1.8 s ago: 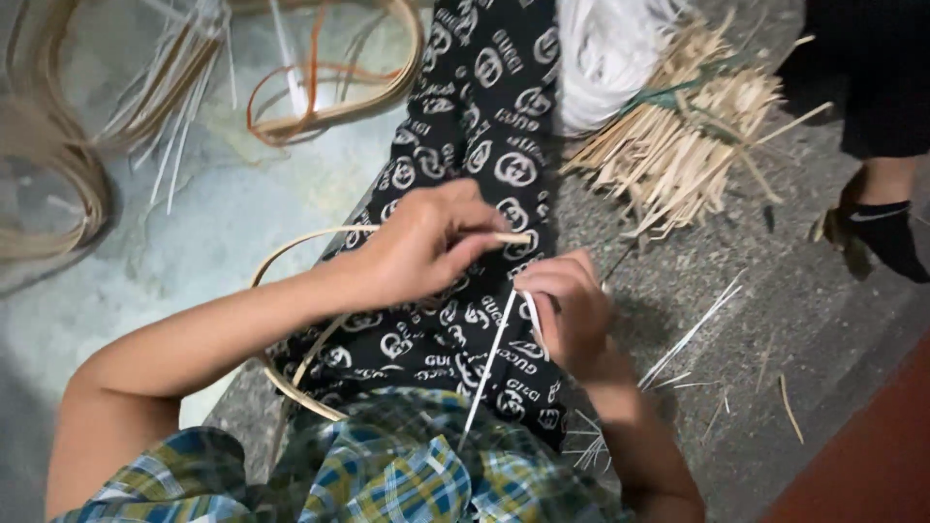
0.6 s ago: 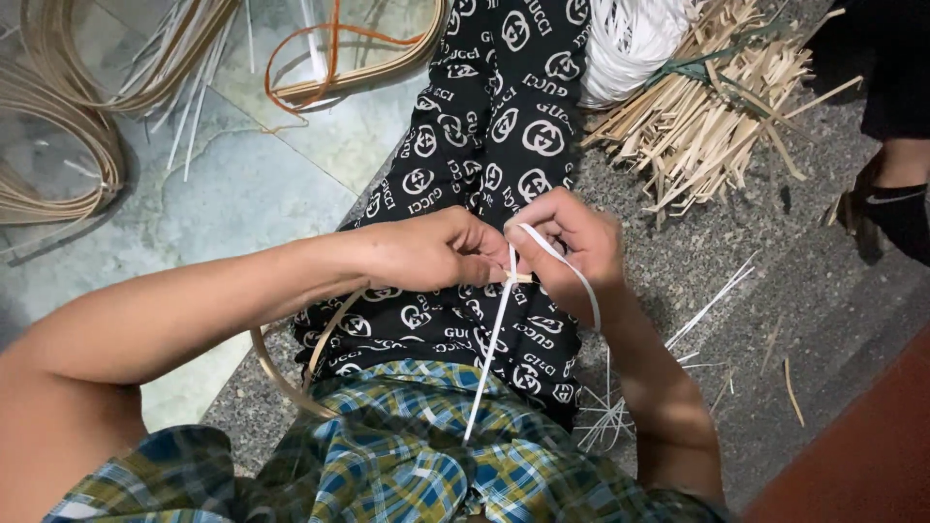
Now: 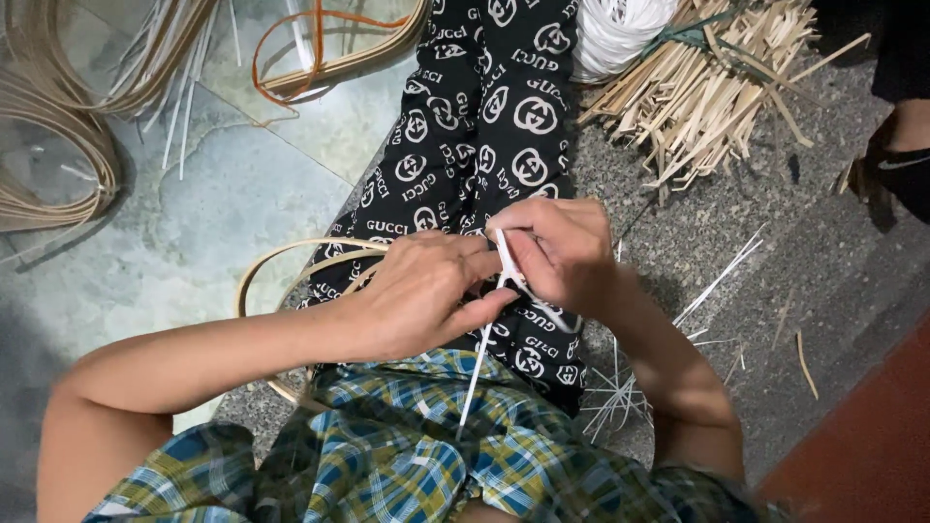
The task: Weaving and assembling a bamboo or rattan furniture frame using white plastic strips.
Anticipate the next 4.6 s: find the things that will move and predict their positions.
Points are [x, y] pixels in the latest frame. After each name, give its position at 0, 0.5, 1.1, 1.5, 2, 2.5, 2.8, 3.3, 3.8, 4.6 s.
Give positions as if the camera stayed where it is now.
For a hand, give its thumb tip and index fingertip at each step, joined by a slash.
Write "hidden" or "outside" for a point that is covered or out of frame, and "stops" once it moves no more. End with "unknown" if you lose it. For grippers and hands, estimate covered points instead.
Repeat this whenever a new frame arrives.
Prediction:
U-shaped bamboo frame: [243, 291] [252, 300] [228, 247] [241, 255] [257, 287] [259, 270] [294, 276] [267, 369] [274, 351] [267, 368]
white plastic strip: [501, 276] [515, 267] [538, 214] [488, 277] [495, 300] [512, 272] [498, 251] [492, 283] [509, 266] [504, 273]
left hand: [505, 301]/[495, 277] [511, 323]/[502, 283] [480, 262]/[508, 248] [481, 268]/[508, 251] [464, 287]/[508, 257] [483, 279]/[523, 249] [482, 208]/[514, 189] [524, 230]/[555, 213] [508, 209]/[540, 191] [500, 225]/[533, 201]
right hand: [504, 224]/[501, 222] [534, 204]/[533, 214] [633, 197]/[627, 200] [571, 243]/[574, 216] [522, 320]/[510, 316] [561, 218]/[550, 228] [544, 237]/[529, 238] [554, 223]/[558, 206] [550, 262]/[537, 250] [549, 248]/[541, 274]

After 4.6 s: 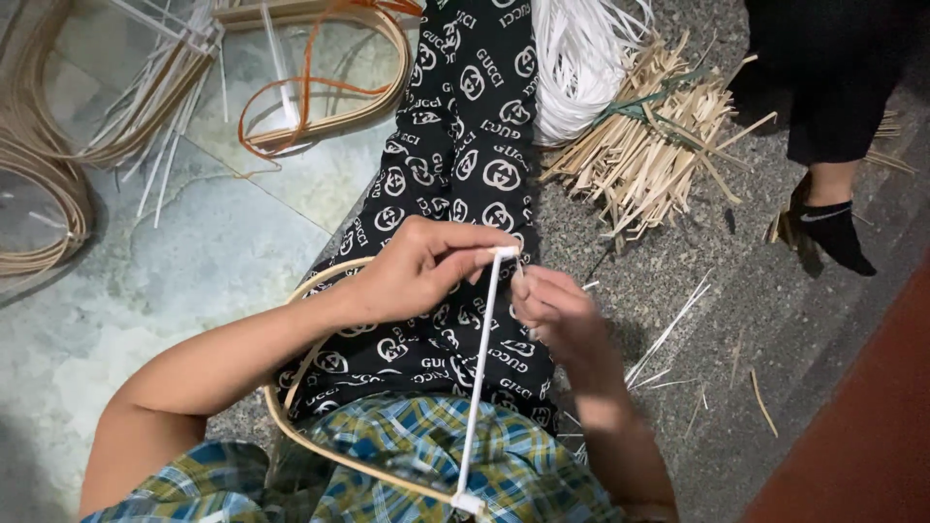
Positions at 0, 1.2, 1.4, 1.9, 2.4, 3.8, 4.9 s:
U-shaped bamboo frame: [270, 395] [293, 371] [293, 383] [302, 369] [296, 370] [309, 373] [249, 426]
white plastic strip: [490, 305] [578, 242] [550, 259] [512, 254] [519, 263] [612, 195] [526, 305]
left hand: [487, 260]/[515, 238] [443, 154]/[459, 135] [462, 170]/[478, 151] [483, 201]/[515, 175] [495, 212]/[528, 190] [506, 222]/[530, 211] [518, 289]/[528, 302]
right hand: [530, 282]/[523, 305] [641, 329]/[635, 321] [647, 282]/[635, 278] [558, 212]/[569, 220] [553, 215]/[554, 215] [636, 179]/[610, 184] [554, 254]/[538, 231]

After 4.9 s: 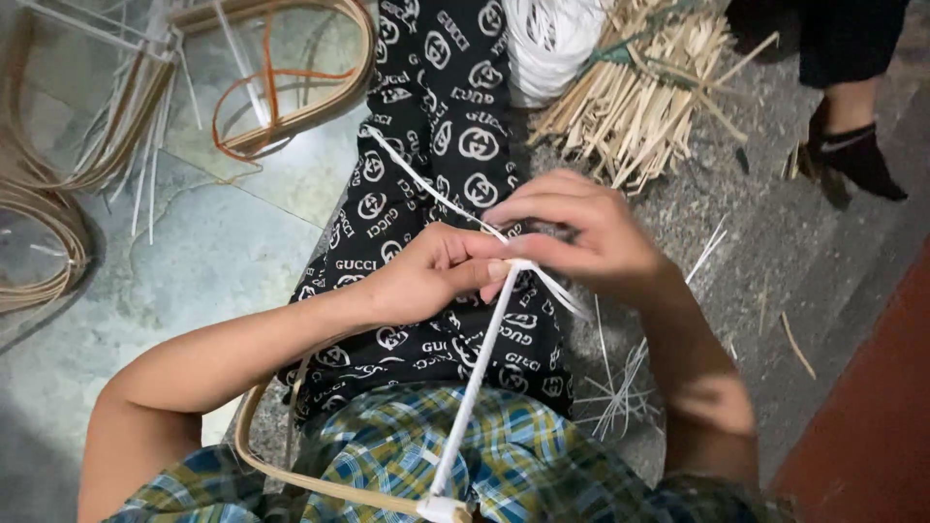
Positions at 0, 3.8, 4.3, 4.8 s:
U-shaped bamboo frame: [243, 436] [89, 70] outside [391, 34]
white plastic strip: [509, 283] outside outside [448, 53]
green-handled scissors: hidden hidden [556, 244] [530, 262]
left hand: [503, 268]/[516, 279] [82, 114]/[68, 82] [392, 57]/[400, 31] [467, 171]/[477, 160]
right hand: [530, 227]/[513, 205] [528, 216]/[520, 209] [550, 260]/[563, 240] [515, 281]/[500, 249]

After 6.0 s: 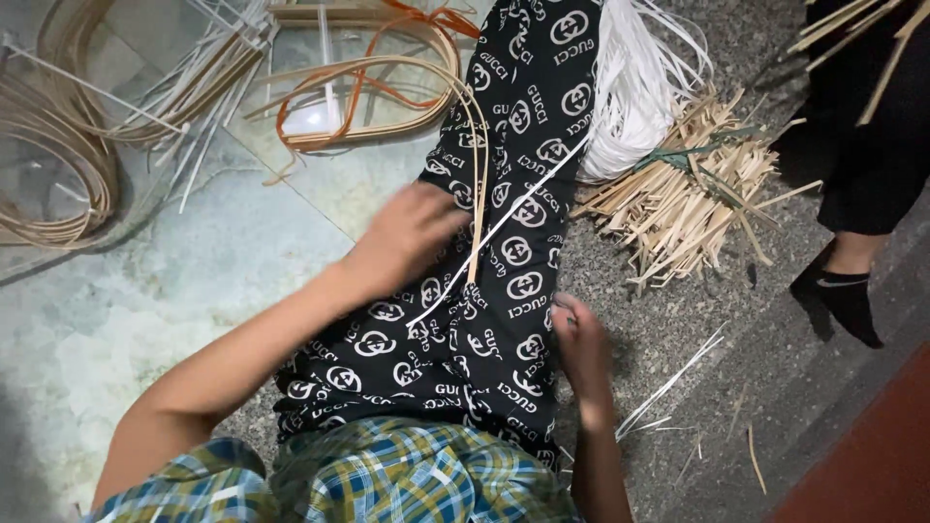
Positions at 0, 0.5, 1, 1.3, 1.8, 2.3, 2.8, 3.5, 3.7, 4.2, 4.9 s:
long curved bamboo strip: [400, 61] [393, 96] [344, 127] [376, 153] [320, 150] [409, 123] [444, 146] [434, 157] [437, 155] [441, 154] [431, 149]
left hand: [440, 223]/[453, 207] [492, 226]/[510, 196] [506, 263]/[547, 241] [496, 242]/[531, 228] [484, 226]/[550, 194] [503, 250]/[573, 239] [504, 261]/[568, 246] [494, 261]/[558, 239] [497, 261]/[559, 239] [520, 259]/[559, 233] [515, 247]/[535, 230]
right hand: [557, 308]/[558, 296] [558, 309]/[555, 296] [556, 311]/[557, 296] [563, 310]/[562, 297] [622, 277]/[630, 277] [644, 247]/[662, 238] [607, 209]/[622, 199] [638, 226]/[655, 225] [651, 224]/[653, 226] [614, 234]/[618, 229] [654, 226]/[658, 224]

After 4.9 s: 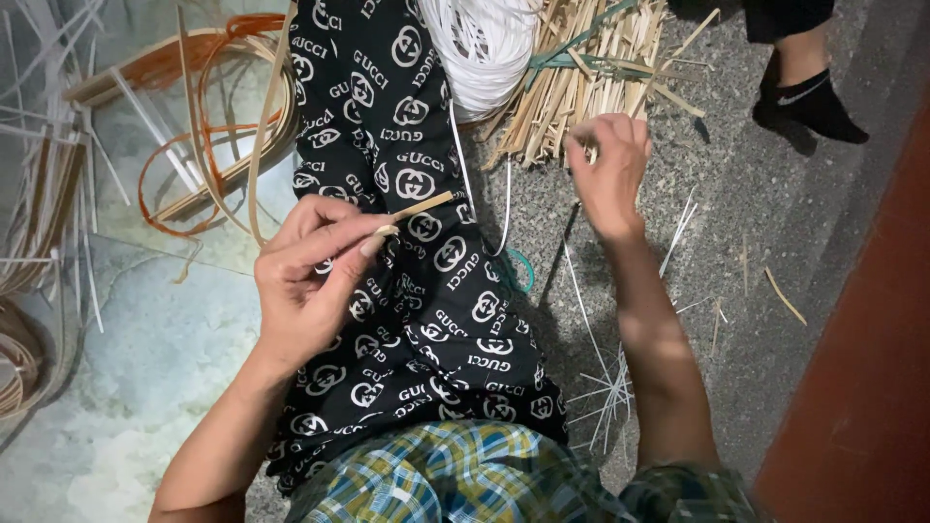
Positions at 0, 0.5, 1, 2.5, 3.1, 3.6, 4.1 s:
long curved bamboo strip: [254, 174] [246, 147] [242, 167] [232, 210] [262, 188] [174, 198] [180, 182]
short bamboo piece: hidden hidden hidden [360, 223] [405, 264] [373, 247] [374, 246]
left hand: [372, 245]/[382, 220] [347, 232]/[355, 207] [355, 245]/[364, 217] [393, 283]/[401, 256] [393, 279]/[394, 256] [377, 262]/[383, 244] [371, 260]/[378, 244]
right hand: [569, 139]/[573, 134] [599, 135]/[603, 139] [524, 179]/[525, 176] [425, 258]/[428, 242] [426, 256]/[433, 246] [465, 137]/[460, 133] [492, 3]/outside

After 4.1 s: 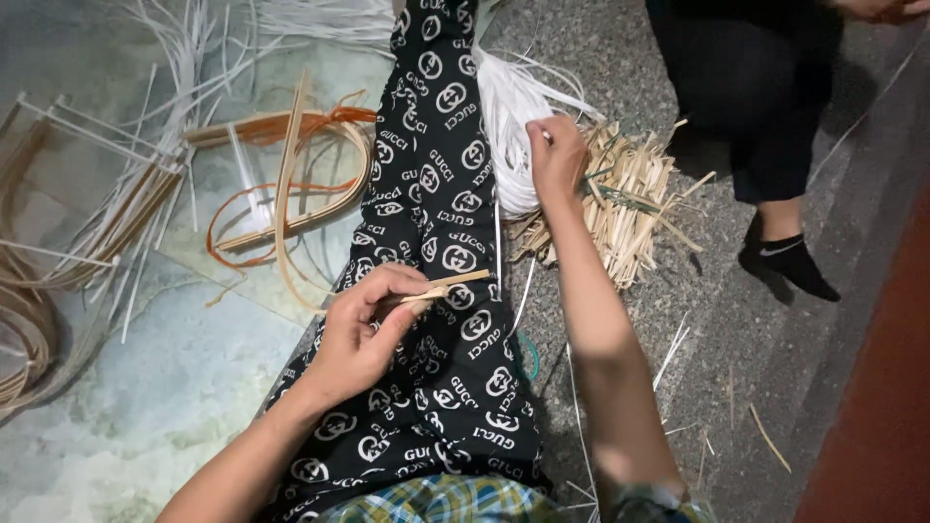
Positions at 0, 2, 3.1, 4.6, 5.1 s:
long curved bamboo strip: [282, 218] [234, 167] [263, 275] [314, 281] [300, 271]
short bamboo piece: [421, 296] [384, 257] [456, 298] [442, 312] [445, 314]
second white plastic strip: [541, 134] [737, 394] [508, 324] [504, 317] [511, 317]
left hand: [416, 308]/[425, 295] [373, 273]/[378, 253] [437, 304]/[455, 289] [445, 323]/[459, 300] [451, 327]/[465, 305]
right hand: [528, 128]/[535, 126] outside [605, 371]/[609, 370] [478, 308]/[477, 299] [482, 315]/[479, 304]

